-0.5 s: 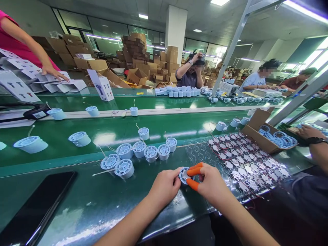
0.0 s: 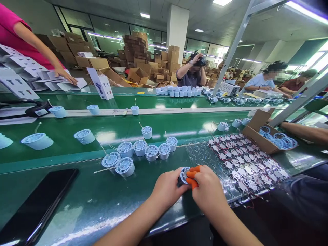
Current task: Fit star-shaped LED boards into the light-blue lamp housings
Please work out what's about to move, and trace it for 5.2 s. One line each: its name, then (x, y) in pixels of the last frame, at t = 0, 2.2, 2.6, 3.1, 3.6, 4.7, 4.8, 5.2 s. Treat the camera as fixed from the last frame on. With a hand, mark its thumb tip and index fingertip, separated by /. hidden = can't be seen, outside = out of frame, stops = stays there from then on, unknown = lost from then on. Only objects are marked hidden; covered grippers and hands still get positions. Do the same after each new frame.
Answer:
light-blue lamp housing: (185, 176) (184, 124) stops
light-blue lamp housing: (147, 132) hidden (169, 149) (182, 167) (182, 166) (182, 166) (181, 168) (181, 169)
star-shaped LED board: (187, 174) (184, 121) stops
star-shaped LED board: hidden hidden (217, 142) (189, 157) (192, 153) (184, 164) (182, 167) (183, 166)
right hand: (192, 178)/(186, 177) (222, 131)/(220, 128) (196, 151)/(197, 138) (186, 166)/(185, 157) (190, 162)/(189, 153) (184, 169)/(182, 167) (187, 163)/(185, 158) (210, 148)/(213, 146)

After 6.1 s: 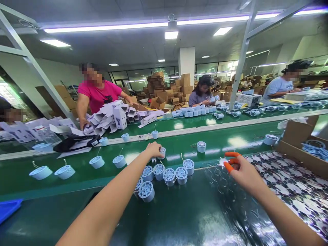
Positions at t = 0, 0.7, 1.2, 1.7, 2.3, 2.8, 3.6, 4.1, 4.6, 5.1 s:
light-blue lamp housing: (161, 152) (172, 156) stops
light-blue lamp housing: (163, 175) (197, 202) (200, 191) stops
star-shaped LED board: (162, 150) (172, 154) stops
star-shaped LED board: (223, 162) (210, 168) (201, 186) (200, 188) (200, 184) (199, 180) (197, 187) (199, 187) (198, 188) (197, 182)
left hand: (163, 156)/(161, 149) (198, 215)/(198, 207) (190, 192)/(192, 193) (192, 190)/(198, 179) (195, 188)/(195, 184) (195, 186)/(198, 185) (195, 188)/(192, 192) (196, 189)/(195, 188) (193, 188)/(193, 192) (190, 183)/(189, 186)
right hand: (225, 162)/(225, 157) (208, 175)/(208, 163) (202, 192)/(199, 180) (205, 195)/(199, 185) (202, 187)/(199, 174) (202, 184)/(199, 178) (200, 186)/(196, 188) (203, 187)/(200, 189) (201, 186)/(197, 186) (197, 183)/(195, 180)

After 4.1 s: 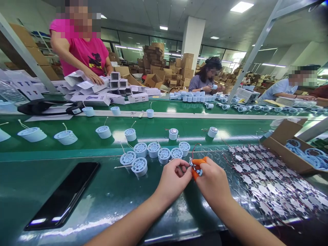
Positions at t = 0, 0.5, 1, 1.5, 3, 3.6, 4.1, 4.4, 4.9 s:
star-shaped LED board: (195, 169) (195, 169) (195, 163) (199, 158) (187, 165) (189, 164) (190, 164) (189, 165) (200, 159)
left hand: (193, 170)/(190, 169) (190, 169)/(189, 172) (189, 164)/(186, 167) (197, 179)/(193, 181) (188, 165)/(186, 171) (190, 165)/(189, 169) (190, 164)/(189, 166) (189, 164)/(188, 167) (191, 173)/(194, 168)
right hand: (199, 169)/(195, 170) (197, 168)/(193, 167) (195, 165)/(193, 162) (198, 163)/(199, 157) (195, 167)/(192, 164) (191, 167)/(193, 162) (192, 166)/(192, 162) (192, 166)/(191, 162) (200, 162)/(201, 155)

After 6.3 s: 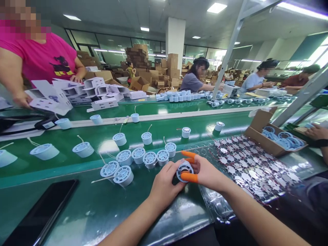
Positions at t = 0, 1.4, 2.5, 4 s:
light-blue lamp housing: (184, 172) (175, 132) stops
light-blue lamp housing: (147, 137) (170, 186) (183, 178) (183, 175)
star-shaped LED board: (184, 174) (175, 129) stops
star-shaped LED board: hidden (193, 159) (183, 172) (184, 175)
left hand: (181, 180)/(182, 161) (182, 190)/(179, 178) (173, 174)/(175, 178) (175, 176)/(178, 168)
right hand: (182, 176)/(182, 152) (199, 159)/(198, 148) (186, 178)/(183, 169) (189, 181)/(183, 179)

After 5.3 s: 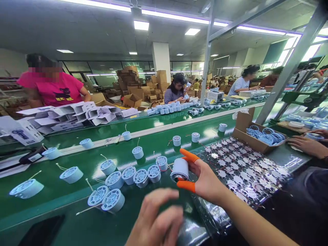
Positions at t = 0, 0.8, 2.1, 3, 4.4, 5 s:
light-blue lamp housing: (180, 169) (162, 149) stops
light-blue lamp housing: (138, 152) (144, 152) (174, 198) (169, 191) stops
star-shaped LED board: (179, 178) (161, 146) stops
star-shaped LED board: hidden (202, 168) (201, 169) (173, 181) (174, 186) (173, 189)
left hand: (168, 218)/(178, 207) (149, 151)/(149, 145) (169, 188)/(167, 199) (159, 192)/(168, 190) (163, 186)/(168, 185) (167, 197)/(174, 195)
right hand: (178, 187)/(181, 153) (204, 163)/(200, 163) (201, 170)/(199, 170) (173, 188)/(174, 178) (180, 191)/(175, 188) (176, 193)/(172, 191)

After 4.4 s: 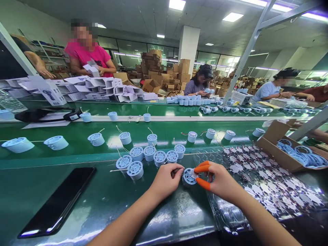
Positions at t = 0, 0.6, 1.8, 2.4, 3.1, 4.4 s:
light-blue lamp housing: (189, 177) (189, 176) (210, 170) (178, 132) (185, 137) (185, 137)
light-blue lamp housing: (152, 139) (152, 139) (152, 139) (152, 139) (198, 189) (194, 189)
star-shaped LED board: (194, 174) (190, 176) (200, 177) (174, 129) hidden hidden
star-shaped LED board: hidden hidden hidden (233, 167) (229, 153) (188, 180)
left hand: (182, 170)/(185, 171) (182, 181)/(189, 181) (186, 175)/(188, 159) (176, 136)/(175, 128) (190, 194)/(188, 177) (182, 182)/(190, 178)
right hand: (199, 179)/(194, 175) (193, 180)/(189, 177) (195, 185)/(202, 151) (241, 177)/(230, 165) (230, 156)/(229, 152) (193, 192)/(188, 178)

